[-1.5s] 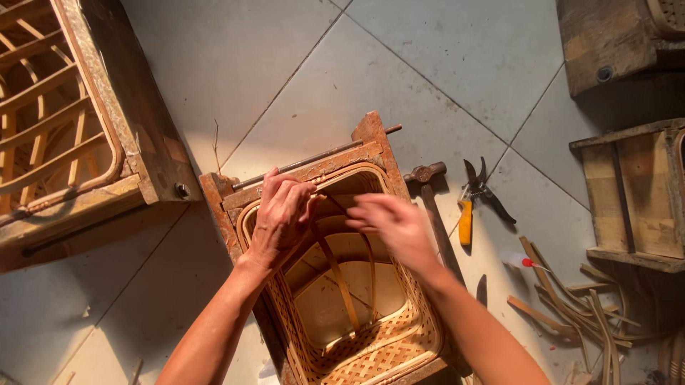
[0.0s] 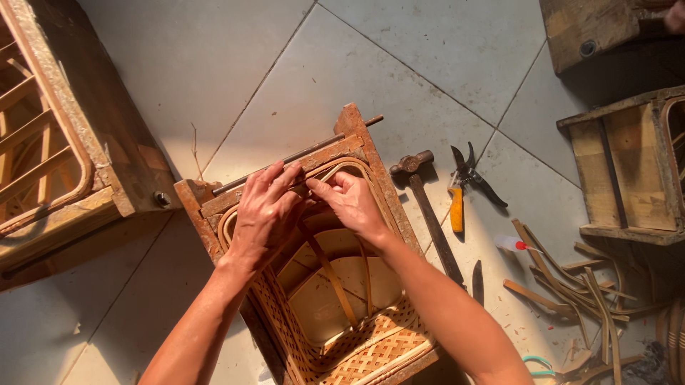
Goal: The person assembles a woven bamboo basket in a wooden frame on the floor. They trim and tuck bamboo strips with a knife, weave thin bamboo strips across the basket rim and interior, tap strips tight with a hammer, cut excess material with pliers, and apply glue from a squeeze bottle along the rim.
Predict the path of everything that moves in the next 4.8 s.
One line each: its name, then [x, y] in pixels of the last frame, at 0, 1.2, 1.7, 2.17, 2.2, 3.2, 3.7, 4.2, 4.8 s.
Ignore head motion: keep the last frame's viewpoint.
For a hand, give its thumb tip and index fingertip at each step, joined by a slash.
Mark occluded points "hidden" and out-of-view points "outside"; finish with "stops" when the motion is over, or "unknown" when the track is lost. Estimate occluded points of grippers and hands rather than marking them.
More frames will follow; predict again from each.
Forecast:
bent bamboo strip: [538, 257] [538, 257] [538, 257] [538, 257] [538, 257] [538, 257] [538, 257] [538, 257] [546, 276]
left hand: [301, 200]/[292, 198] [300, 194]/[301, 188] [297, 206]/[294, 198] [296, 209]/[286, 202] [296, 209]/[286, 202] [290, 202]/[283, 178] [286, 199]/[279, 173] [270, 198]/[273, 169] [258, 195]/[259, 175]
right hand: [310, 184]/[310, 189] [294, 342]/[307, 337] [263, 301]/[257, 277] [248, 306]/[251, 299] [249, 306]/[251, 299] [385, 228]/[363, 217] [381, 238]/[359, 226] [365, 236]/[362, 212] [529, 260]/[536, 252]

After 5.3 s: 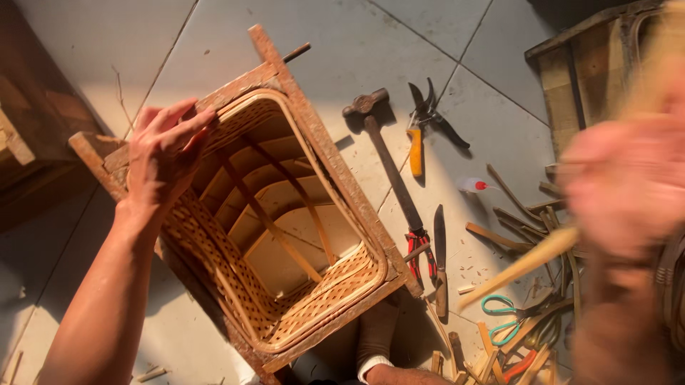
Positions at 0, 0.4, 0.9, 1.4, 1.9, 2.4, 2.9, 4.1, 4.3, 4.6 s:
woven bamboo basket in wooden frame: [270, 219] [270, 219] [270, 219] [270, 219] [270, 219] [270, 219] [269, 223] [256, 249] [248, 256] [251, 247]
bent bamboo strip: [589, 219] [318, 179] [325, 179] [313, 183] [318, 190] [316, 194] [313, 186] [293, 191] [270, 188] [270, 188]
left hand: [206, 131]/[213, 114] [216, 132]/[222, 111] [214, 135]/[221, 110] [218, 142]/[229, 102] [218, 143]/[231, 116] [214, 147]/[229, 123] [195, 147]/[169, 109] [255, 179]/[267, 167] [194, 208]/[173, 172] [139, 245]/[114, 239]
right hand: [619, 128]/[640, 99] [270, 124]/[262, 96] [280, 132]/[273, 106] [257, 145]/[249, 122] [255, 154]/[244, 131] [249, 158]/[238, 135] [332, 205]/[334, 168] [382, 252]/[403, 208] [425, 248]/[441, 221] [402, 149]/[409, 142]

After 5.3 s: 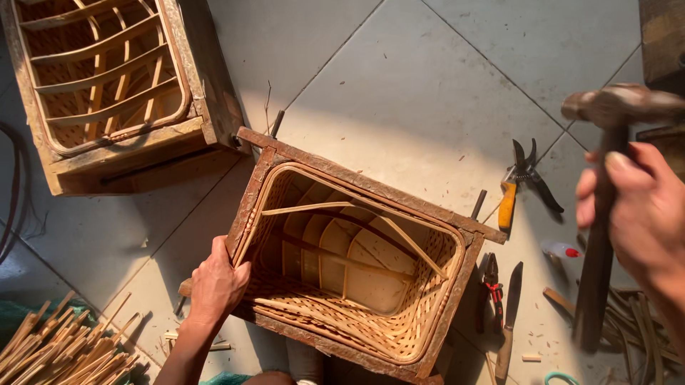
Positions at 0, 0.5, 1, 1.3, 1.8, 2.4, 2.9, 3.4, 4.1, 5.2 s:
woven bamboo basket in wooden frame: [345, 262] [341, 261] [321, 262] [321, 262] [321, 262] [321, 262] [321, 262] [321, 262] [340, 264] [349, 263]
ball-peen hammer: [605, 203] [469, 325] [571, 328] [527, 310] [481, 310] [481, 310] [481, 310] [481, 310] [481, 310] [579, 306]
left hand: [245, 258]/[229, 241] [243, 264]/[226, 251] [350, 300]/[351, 287] [370, 298]/[366, 292] [370, 319]/[367, 317] [382, 276]/[378, 275] [376, 293]/[382, 291] [368, 293]/[377, 292] [269, 235]/[231, 206] [251, 273]/[232, 253]
right hand: [619, 162]/[599, 161] [481, 279]/[462, 311] [552, 278]/[560, 268] [515, 270]/[524, 265] [457, 313]/[464, 315] [411, 287]/[398, 280] [396, 295]/[385, 283] [398, 294]/[386, 285] [474, 276]/[474, 250] [581, 289]/[555, 285]

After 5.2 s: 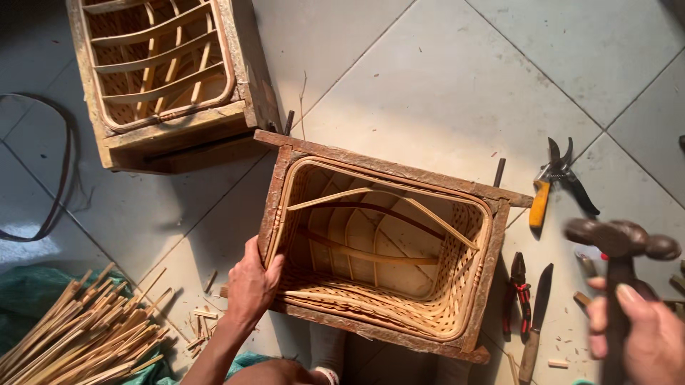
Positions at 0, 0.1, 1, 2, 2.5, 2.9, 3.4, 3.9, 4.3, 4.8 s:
woven bamboo basket in wooden frame: [377, 248] [377, 250] [383, 247] [357, 251] [337, 250] [339, 242] [342, 250] [347, 253] stops
ball-peen hammer: [619, 305] [532, 296] [321, 282] [564, 283] [566, 336] [507, 350] [490, 374] stops
red-handled pliers: [517, 293] [517, 293] [517, 293] [517, 293] [517, 293] [517, 293] [525, 295] [481, 284] [462, 264] [460, 259]
left hand: [279, 253]/[261, 234] [281, 254]/[263, 233] [282, 257]/[262, 242] [317, 226]/[283, 180] [418, 184]/[443, 165] [427, 195]/[445, 164] [434, 181]/[456, 160] [452, 186]/[460, 164] [459, 185]/[469, 163] [465, 187]/[465, 175]
right hand: [620, 289]/[591, 285] [541, 266]/[499, 270] [327, 242]/[302, 263] [532, 229]/[525, 204] [529, 300]/[533, 285] [479, 342]/[491, 323] [510, 317]/[537, 304] [480, 317]/[460, 289] [457, 285]/[444, 263] [456, 281]/[447, 271]

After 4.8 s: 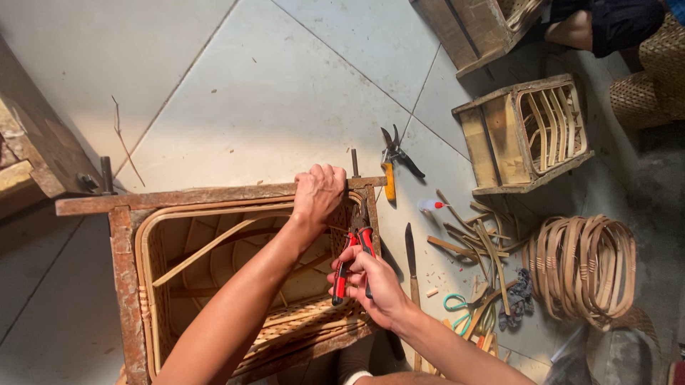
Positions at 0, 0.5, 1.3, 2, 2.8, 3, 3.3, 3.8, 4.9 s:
woven bamboo basket in wooden frame: [246, 287] [249, 286] [248, 271] [248, 271] [248, 271] [248, 271] [248, 271] [273, 256] [267, 253]
red-handled pliers: [356, 248] [363, 249] [407, 289] [393, 286] stops
bent bamboo strip: [498, 267] [498, 267] [498, 267] [498, 267] [498, 267] [498, 267] [492, 253] hidden [267, 241]
left hand: [331, 183]/[327, 173] [326, 182]/[324, 175] [354, 326]/[348, 315] [352, 324]/[350, 317] [239, 357]/[251, 323] [232, 357]/[234, 323] [243, 368]/[243, 326] [232, 315]/[191, 304] [172, 307]/[127, 303]
right hand: [354, 265]/[344, 260] [363, 260]/[351, 260] [432, 298]/[407, 274] [415, 294]/[408, 266] [384, 298]/[394, 296] [427, 276]/[427, 273] [479, 238]/[488, 229] [452, 190]/[453, 181] [201, 272]/[166, 266]

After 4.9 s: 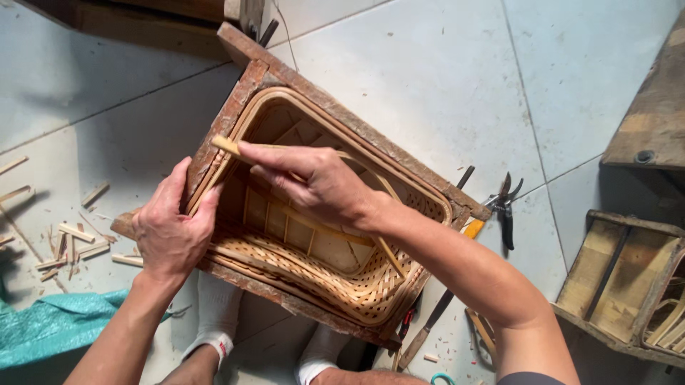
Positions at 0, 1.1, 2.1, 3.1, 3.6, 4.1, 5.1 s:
woven bamboo basket in wooden frame: [316, 209] [328, 209] [317, 214] [294, 207] [335, 217] [345, 213] [327, 208]
red-handled pliers: [409, 315] [409, 315] [409, 315] [401, 322] [481, 312] [262, 247] [248, 270]
left hand: [216, 190]/[187, 158] [209, 195]/[228, 161] [181, 235]/[144, 193] [176, 247]/[179, 259] [212, 252]/[218, 258] [229, 254]/[225, 271] [213, 262]/[200, 278]
right hand: [261, 179]/[239, 150] [266, 188]/[241, 171] [357, 273]/[351, 254] [386, 327]/[400, 320] [458, 290]/[469, 280] [305, 277]/[288, 239] [289, 299]/[285, 265]

